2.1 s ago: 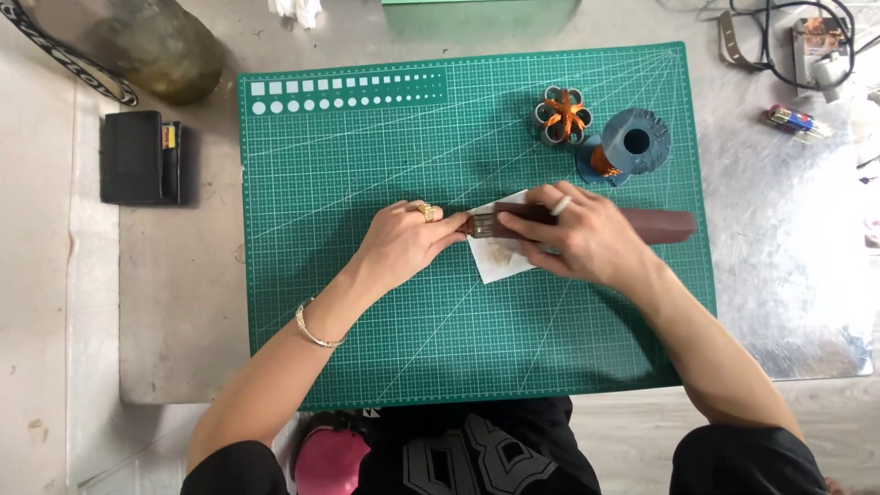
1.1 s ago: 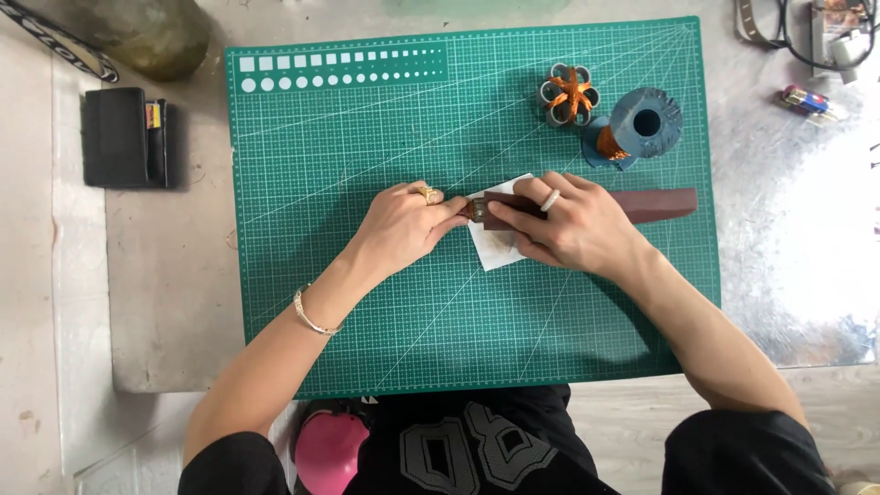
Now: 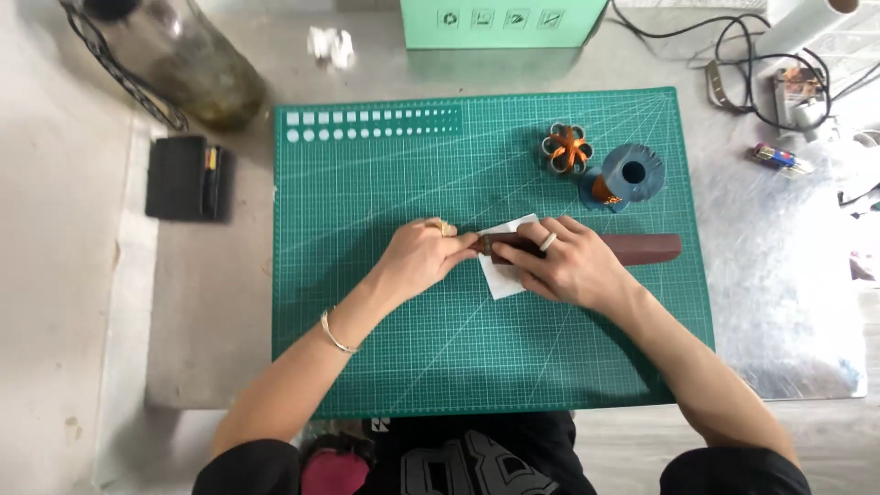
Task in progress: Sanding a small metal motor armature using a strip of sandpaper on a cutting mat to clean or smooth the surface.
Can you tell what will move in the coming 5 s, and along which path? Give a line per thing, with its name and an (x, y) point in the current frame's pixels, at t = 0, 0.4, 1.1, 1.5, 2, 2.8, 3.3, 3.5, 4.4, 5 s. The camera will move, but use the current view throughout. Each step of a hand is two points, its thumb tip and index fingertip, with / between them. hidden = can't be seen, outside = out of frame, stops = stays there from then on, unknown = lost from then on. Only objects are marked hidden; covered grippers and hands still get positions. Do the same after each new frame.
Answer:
dark red sandpaper strip: (586, 249) (590, 253) (597, 264) (593, 264) (593, 264) (586, 267) (588, 255) (590, 254) (593, 289) (582, 256)
small metal motor armature: (484, 245) (485, 243) (486, 245) (485, 243) (486, 242) (484, 242) (486, 236) (487, 236) (485, 264) (475, 236)
right hand: (513, 269)/(501, 252) (516, 270)/(504, 253) (517, 267)/(511, 254) (515, 271)/(506, 252) (516, 272)/(506, 252) (515, 274)/(502, 250) (520, 268)/(505, 243) (520, 264)/(506, 240) (528, 293)/(506, 270) (518, 269)/(497, 244)

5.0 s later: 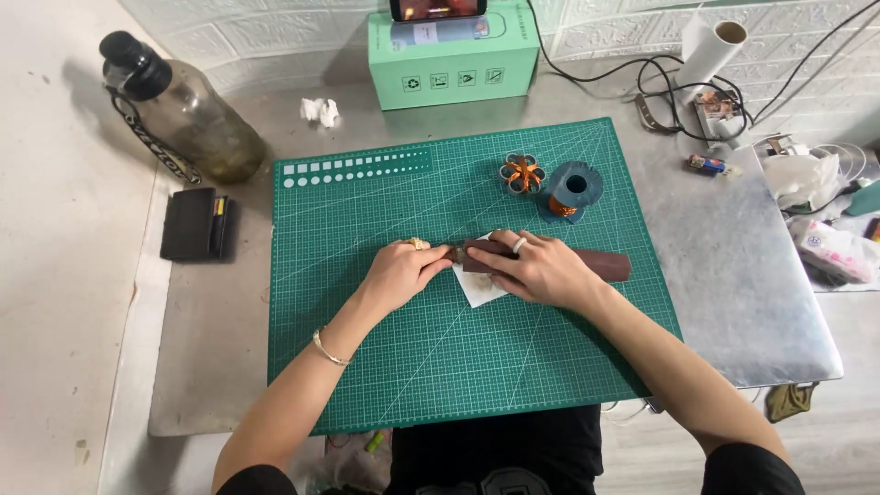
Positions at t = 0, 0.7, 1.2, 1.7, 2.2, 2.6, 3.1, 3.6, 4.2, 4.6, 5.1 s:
dark red sandpaper strip: (547, 261) (547, 253) (543, 253) (558, 245) (556, 254) (550, 252) (545, 253) (547, 252) (550, 253) (546, 261) (545, 264)
right hand: (493, 277)/(473, 255) (500, 269)/(476, 249) (495, 265)/(476, 248) (508, 255)/(489, 242) (499, 272)/(481, 256) (490, 274)/(475, 260) (486, 272)/(475, 259) (488, 271)/(476, 258) (490, 269)/(474, 258) (490, 262)/(470, 253) (491, 263)/(469, 252)

